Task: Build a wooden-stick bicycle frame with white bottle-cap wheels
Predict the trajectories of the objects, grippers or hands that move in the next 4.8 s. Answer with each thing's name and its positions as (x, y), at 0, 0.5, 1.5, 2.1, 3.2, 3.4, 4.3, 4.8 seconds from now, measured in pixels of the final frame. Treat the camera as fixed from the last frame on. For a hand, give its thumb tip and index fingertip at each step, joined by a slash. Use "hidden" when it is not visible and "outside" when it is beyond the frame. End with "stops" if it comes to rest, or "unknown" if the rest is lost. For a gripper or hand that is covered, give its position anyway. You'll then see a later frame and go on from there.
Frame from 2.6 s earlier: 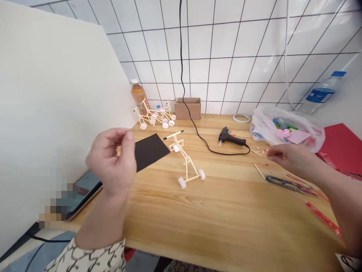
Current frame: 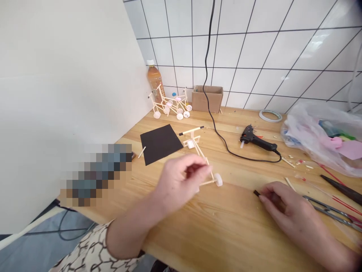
left hand: (210, 169)/(208, 175) (198, 192)/(195, 179) (197, 191)/(197, 185) (197, 191)/(197, 187) (197, 191)/(197, 185) (198, 192)/(197, 184) (203, 166)/(209, 156) (204, 167)/(209, 158)
right hand: (261, 197)/(263, 196) (227, 180)/(220, 173) (215, 173)/(211, 177) (213, 173)/(211, 179) (214, 175)/(212, 179) (214, 175)/(212, 179) (214, 175)/(213, 180) (216, 179)/(214, 174)

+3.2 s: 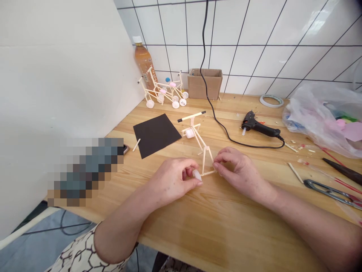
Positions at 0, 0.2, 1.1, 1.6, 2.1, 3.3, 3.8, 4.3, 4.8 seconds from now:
left hand: (200, 182)/(199, 176) (201, 183)/(199, 175) (206, 156)/(211, 144) (206, 156)/(212, 147) (206, 157)/(212, 148) (204, 160)/(211, 147) stops
right hand: (217, 164)/(215, 169) (217, 164)/(215, 169) (217, 164)/(216, 169) (219, 169)/(216, 163) (224, 177)/(216, 168) stops

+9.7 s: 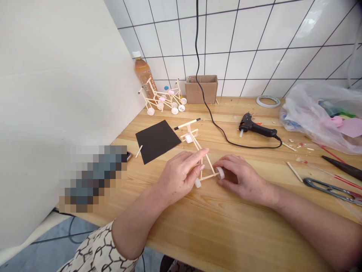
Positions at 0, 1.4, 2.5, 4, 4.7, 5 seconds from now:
lump of pink modeling clay: (334, 122) (334, 122) (334, 122) hidden hidden (299, 173)
left hand: (202, 166)/(210, 151) (200, 166)/(208, 150) (188, 157)/(193, 153) (291, 235)/(267, 227) (281, 221)/(268, 218) (297, 217)/(270, 182)
right hand: (220, 178)/(214, 170) (221, 179)/(213, 170) (223, 181)/(216, 165) (322, 114)/(323, 117) unknown

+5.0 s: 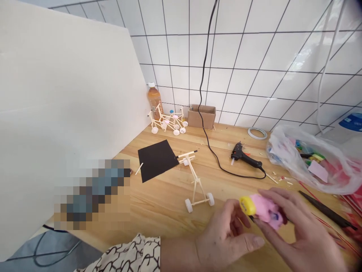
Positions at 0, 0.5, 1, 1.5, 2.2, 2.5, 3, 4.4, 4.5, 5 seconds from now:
lump of pink modeling clay: (268, 211) (248, 211) (254, 225) (252, 233) (250, 243) (252, 242) (255, 236) (250, 221) (248, 220) (244, 221)
yellow bottle cap: (247, 206) (233, 207) (243, 222) (249, 236) (264, 227) (274, 200) hidden hidden hidden hidden
left hand: (267, 249)/(251, 214) (251, 217)/(246, 212) (256, 238)/(255, 230) (262, 259)/(252, 245) (256, 260)/(248, 248) (265, 255)/(245, 236) (269, 243)/(254, 235) (253, 221)/(250, 226) (257, 223)/(248, 222) (246, 216)/(245, 219)
right hand: (264, 216)/(262, 194) (247, 219)/(244, 200) (248, 231)/(242, 209) (248, 252)/(243, 235) (255, 216)/(257, 228) (273, 192)/(267, 196) (319, 169)/(310, 168) (255, 213)/(250, 224) (255, 214)/(248, 221) (248, 226)/(246, 220)

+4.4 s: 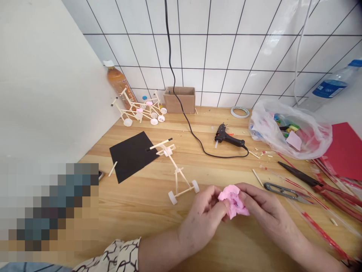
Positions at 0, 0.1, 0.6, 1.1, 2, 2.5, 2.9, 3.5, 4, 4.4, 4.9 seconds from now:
lump of pink modeling clay: (233, 201) (232, 200) (228, 202) (233, 207) (231, 205) (235, 218) (234, 221) (233, 220) (236, 217) (230, 218) (235, 222)
left hand: (235, 202)/(233, 207) (239, 203)/(231, 202) (229, 197)/(229, 200) (230, 196)/(228, 201) (234, 206)/(230, 202) (232, 214)/(234, 216) (229, 205)/(228, 215) (229, 209)/(233, 215) (235, 204)/(230, 200) (227, 200)/(230, 208) (229, 204)/(230, 210)
right hand: (237, 192)/(233, 203) (237, 194)/(231, 202) (231, 206)/(230, 200) (238, 197)/(235, 211) (238, 207)/(234, 205) (239, 216)/(235, 225) (238, 218)/(238, 228) (239, 219)/(233, 221) (240, 206)/(235, 212) (232, 210)/(234, 217) (238, 198)/(234, 203)

